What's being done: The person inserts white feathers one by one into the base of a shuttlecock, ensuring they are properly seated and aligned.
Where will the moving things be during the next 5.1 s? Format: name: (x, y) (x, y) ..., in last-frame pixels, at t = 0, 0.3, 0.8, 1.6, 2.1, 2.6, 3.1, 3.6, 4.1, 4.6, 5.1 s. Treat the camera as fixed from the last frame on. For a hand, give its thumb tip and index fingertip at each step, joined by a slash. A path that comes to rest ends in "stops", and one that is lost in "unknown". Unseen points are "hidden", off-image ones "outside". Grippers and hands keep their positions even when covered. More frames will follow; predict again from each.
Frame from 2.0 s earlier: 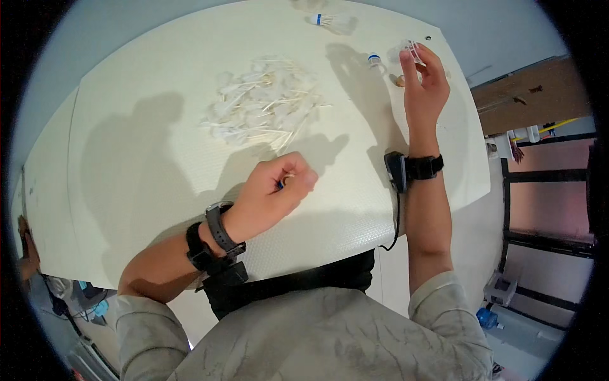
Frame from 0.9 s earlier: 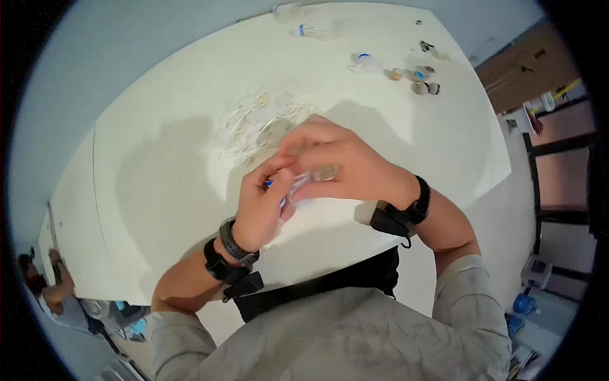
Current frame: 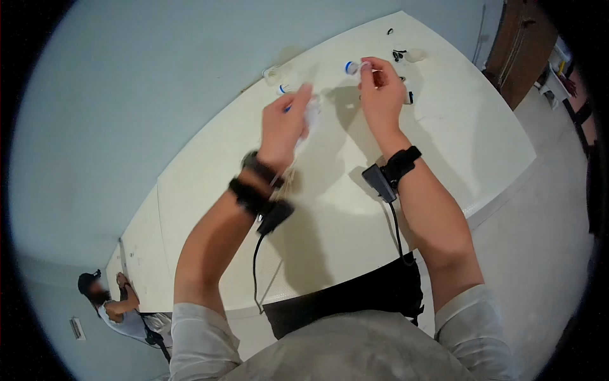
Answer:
shuttlecock base with white plastic cage: (357, 69) (378, 65) (379, 66) (311, 233) (320, 237) (330, 236) (327, 237) hidden hidden hidden hidden
blue-banded shuttlecock base: (309, 114) (344, 99) (334, 117) stops
blue-banded shuttlecock base: (289, 109) (304, 109) (324, 111) stops
white feather: hidden hidden hidden hidden hidden hidden (299, 128) (302, 170) (307, 244) (314, 352) (305, 334)
left hand: (305, 89)/(314, 105) (352, 78)/(333, 99) (311, 64)/(306, 70) (326, 242)/(325, 227) (323, 253)/(328, 231) (329, 249)/(335, 234) (329, 249)/(333, 236) (327, 336)/(320, 326) (305, 347)/(299, 332) (310, 352)/(296, 348) (315, 314)/(300, 316)
right hand: (364, 66)/(361, 64) (387, 63)/(385, 61) (386, 65)/(384, 62) (306, 162)/(303, 159) (311, 136)/(308, 129) (311, 136)/(310, 128) (308, 131)/(308, 127) (300, 151)/(300, 147) (335, 333)/(334, 319) (260, 295)/(246, 280) (253, 364)/(235, 369)

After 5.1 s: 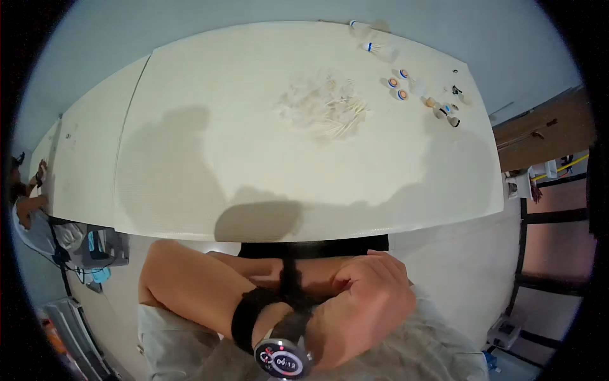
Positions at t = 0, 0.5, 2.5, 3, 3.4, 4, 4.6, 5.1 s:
shuttlecock base with white plastic cage: hidden hidden (310, 130) (321, 133) (312, 129) (309, 128) (322, 130) (333, 140)
white feather: (375, 288) (346, 272) (349, 115) (362, 112) (358, 113) (360, 115) (371, 106) (368, 116)
left hand: (373, 267)/(361, 267) (328, 291)/(322, 288) (334, 126)/(334, 133) (341, 135)/(338, 130) (335, 132)/(329, 127) (332, 128)/(330, 124) (335, 134)/(333, 126) (342, 145)/(339, 130)
right hand: (335, 335)/(264, 349) (168, 227)/(147, 243) (347, 125)/(345, 118) (358, 114)/(360, 118) (355, 114)/(356, 114) (350, 118)/(349, 117) (361, 110)/(361, 108) (358, 120)/(358, 115)

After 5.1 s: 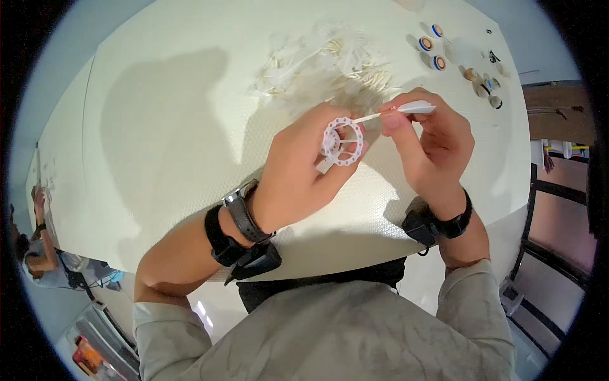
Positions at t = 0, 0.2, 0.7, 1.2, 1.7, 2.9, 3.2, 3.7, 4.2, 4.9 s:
shuttlecock base with white plastic cage: (342, 142) (337, 133) (342, 152) (345, 158) (347, 157) (348, 161) (349, 159) (348, 162) (349, 162) (348, 167)
white feather: (400, 111) (405, 117) (397, 123) (395, 129) (383, 126) (376, 131) (377, 130) (376, 132) (378, 129) (385, 156)
left hand: (356, 149)/(350, 127) (357, 148)/(350, 125) (364, 165)/(357, 144) (365, 166)/(361, 143) (366, 170)/(360, 148) (366, 173)/(359, 153) (367, 175)/(361, 153) (369, 174)/(359, 154) (366, 171)/(360, 146) (355, 164)/(360, 106)
right hand: (382, 116)/(382, 108) (388, 118)/(390, 111) (381, 127)/(385, 119) (382, 130)/(383, 123) (371, 135)/(373, 126) (368, 137)/(375, 131) (368, 139)/(375, 130) (366, 142)/(371, 130) (366, 140)/(374, 138) (364, 165)/(363, 147)

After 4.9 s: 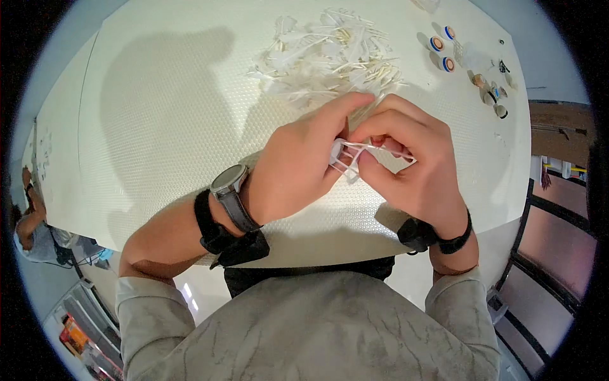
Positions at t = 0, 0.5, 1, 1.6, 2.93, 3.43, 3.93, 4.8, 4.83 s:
shuttlecock base with white plastic cage: (345, 158) (348, 159) (340, 171) (297, 162) (274, 134) (294, 141) (305, 143) (313, 140) (313, 139)
white feather: (385, 150) (391, 153) (376, 168) hidden (259, 102) (290, 102) (302, 110) (310, 107) (310, 107)
white feather: hidden hidden hidden hidden (402, 80) (371, 100) (373, 105) (378, 102) (379, 101)
left hand: (353, 156)/(364, 97) (354, 161)/(339, 140) (347, 172)/(327, 150) (326, 149)/(304, 137) (319, 128)/(318, 127) (329, 140)/(322, 141) (340, 148)/(328, 139) (341, 145)/(330, 130) (341, 146)/(331, 128)
right hand: (363, 158)/(364, 138) (372, 155)/(369, 141) (359, 168)/(361, 161) (408, 95)/(414, 75) (394, 102)/(383, 105) (366, 116)/(360, 113) (359, 142)/(357, 121) (368, 123)/(377, 125) (370, 119)/(380, 126)

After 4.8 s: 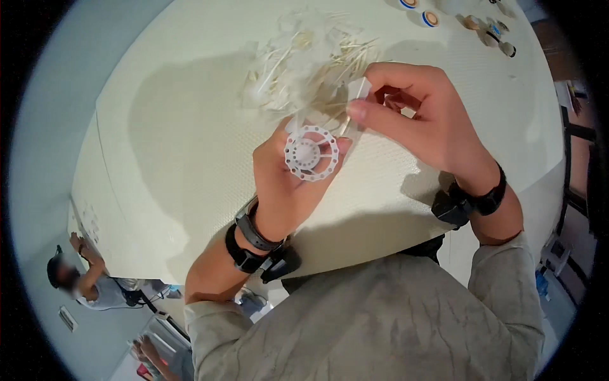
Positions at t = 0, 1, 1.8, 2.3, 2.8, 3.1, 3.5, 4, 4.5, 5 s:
shuttlecock base with white plastic cage: (310, 153) (348, 184) (345, 184) (350, 187) (348, 185) (347, 184) (345, 184) (345, 187) (338, 187) (339, 186)
white feather: (297, 124) (364, 153) hidden hidden hidden hidden (364, 137) (360, 147) (345, 150) (348, 149)
white feather: (356, 97) (393, 127) (380, 133) (378, 143) (371, 137) (372, 139) (375, 137) (373, 147) (363, 150) (367, 149)
left hand: (340, 150)/(323, 136) (351, 201)/(350, 173) (346, 201)/(351, 172) (351, 202)/(354, 175) (351, 203)/(348, 183) (352, 201)/(347, 182) (351, 200)/(344, 185) (356, 201)/(345, 183) (350, 204)/(349, 181) (349, 202)/(358, 168)
right hand: (351, 121)/(368, 120) (395, 139)/(388, 119) (381, 147)/(379, 137) (382, 152)/(376, 145) (378, 147)/(376, 142) (378, 151)/(385, 147) (374, 150)/(382, 148) (369, 159)/(380, 154) (364, 167)/(366, 155) (358, 166)/(360, 151)

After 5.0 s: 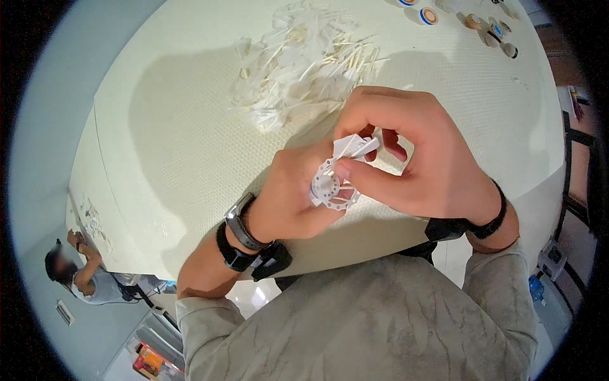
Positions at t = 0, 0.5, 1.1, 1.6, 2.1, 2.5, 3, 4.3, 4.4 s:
shuttlecock base with white plastic cage: (333, 185) (324, 197) (327, 191) (281, 145) (276, 137) (323, 141) (330, 161) (329, 175) (330, 175)
white feather: (344, 147) (328, 160) (334, 160) (257, 120) (250, 103) (307, 107) (316, 130) (318, 140) (319, 140)
white feather: (362, 147) (344, 158) (347, 161) (267, 116) (260, 98) (318, 102) (330, 122) (338, 133) (338, 133)
white feather: hidden hidden hidden (374, 29) (338, 99) (374, 102) (378, 117) stops
left hand: (344, 201)/(353, 166) (336, 205)/(350, 166) (339, 195)/(330, 183) (321, 144)/(318, 150) (315, 136)/(318, 136) (341, 142)/(326, 152) (350, 163)/(330, 170) (361, 192)/(341, 181) (361, 190)/(341, 180)
right hand: (352, 164)/(354, 149) (334, 177)/(342, 158) (371, 43)/(353, 24) (371, 37)/(364, 39) (331, 112)/(324, 105) (368, 104)/(363, 97) (372, 115)/(365, 108) (380, 119)/(369, 116) (380, 120)/(368, 117)

